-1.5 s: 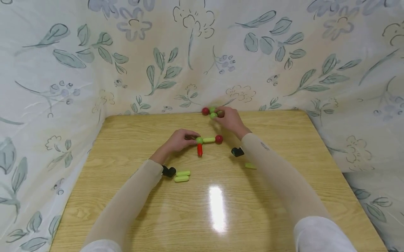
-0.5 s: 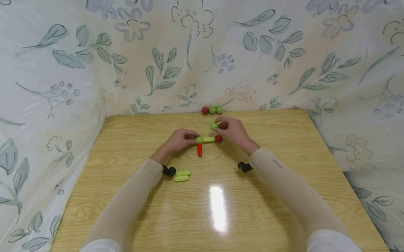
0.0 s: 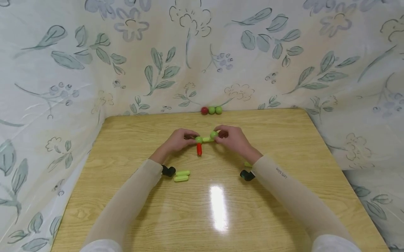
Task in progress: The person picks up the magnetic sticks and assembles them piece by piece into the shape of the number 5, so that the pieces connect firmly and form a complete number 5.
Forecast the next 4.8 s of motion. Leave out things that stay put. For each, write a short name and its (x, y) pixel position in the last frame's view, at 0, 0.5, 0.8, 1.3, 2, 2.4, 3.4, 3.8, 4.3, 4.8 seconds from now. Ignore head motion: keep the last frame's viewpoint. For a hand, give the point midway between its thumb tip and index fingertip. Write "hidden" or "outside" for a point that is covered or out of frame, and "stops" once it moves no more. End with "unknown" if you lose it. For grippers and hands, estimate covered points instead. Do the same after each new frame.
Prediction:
green magnetic ball: (214, 135) (209, 150) (205, 157) (202, 159) stops
left hand: (199, 139) (199, 139) (199, 139) (199, 138) (199, 138) (200, 139) (198, 138) (192, 140) (190, 151) (194, 154)
right hand: (215, 135) (210, 150) (206, 158) (203, 160) (204, 161) (204, 161) (204, 160) (216, 154) (237, 142) (245, 146)

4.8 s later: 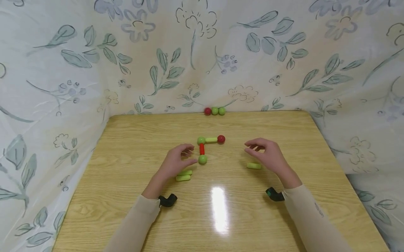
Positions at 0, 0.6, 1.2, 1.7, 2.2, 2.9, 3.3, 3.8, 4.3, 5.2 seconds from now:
light green magnetic stick: (254, 166) (254, 166) (253, 165) (251, 165) (240, 163) (228, 158) (224, 155) (217, 154) (213, 155) (213, 156)
left hand: (197, 155) (202, 160) (203, 161) stops
right hand: (247, 148) (252, 156) (253, 164) (251, 165) (241, 163) (228, 158) (224, 156) (217, 155) (214, 155) (212, 157)

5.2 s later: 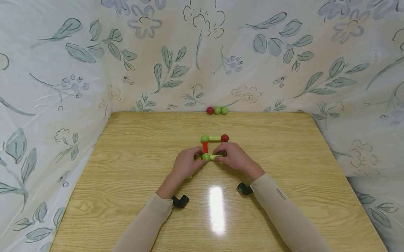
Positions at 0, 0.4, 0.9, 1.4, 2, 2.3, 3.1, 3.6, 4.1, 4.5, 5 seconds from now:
right hand: (215, 158) (215, 157) (215, 157) (223, 146) (230, 131) (231, 124) (228, 110) stops

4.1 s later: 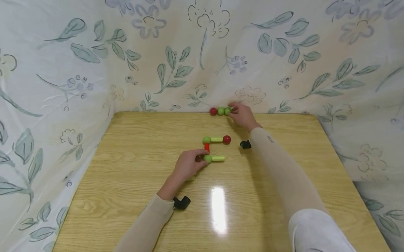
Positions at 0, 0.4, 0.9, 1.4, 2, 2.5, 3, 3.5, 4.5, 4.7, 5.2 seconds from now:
green magnetic ball: (227, 111) (228, 111) (228, 112) (230, 112) (234, 114) (235, 114) (235, 116) (237, 119) (241, 126) (241, 129) (240, 136)
right hand: (230, 110) (229, 111) (230, 112) (233, 112) (237, 113) (238, 114) (238, 115) (240, 118) (244, 126) (244, 129) (243, 136)

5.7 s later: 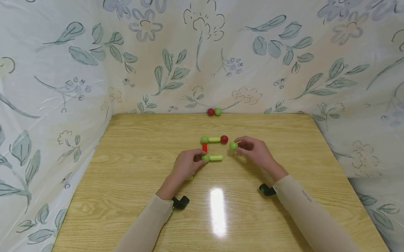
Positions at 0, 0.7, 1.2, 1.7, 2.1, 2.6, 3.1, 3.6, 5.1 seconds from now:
green magnetic ball: (234, 146) (230, 153) (227, 156) stops
left hand: (208, 159) (208, 159) (208, 159) (208, 159) (208, 159) (208, 160) (208, 159) (209, 159) (195, 150)
right hand: (236, 146) (233, 154) (230, 156) stops

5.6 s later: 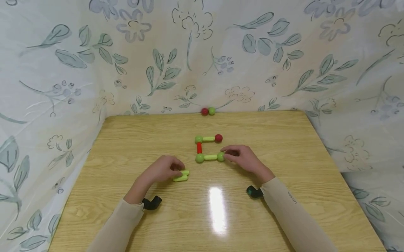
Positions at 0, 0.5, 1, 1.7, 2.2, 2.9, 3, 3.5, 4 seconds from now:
light green magnetic stick: (182, 173) (183, 173) (185, 171) (198, 168) (207, 168) (216, 170) (218, 171) (220, 168) (222, 167)
left hand: (184, 172) (183, 174) (185, 171) (199, 169) (208, 170) (217, 172) (218, 173) (221, 171) (223, 169)

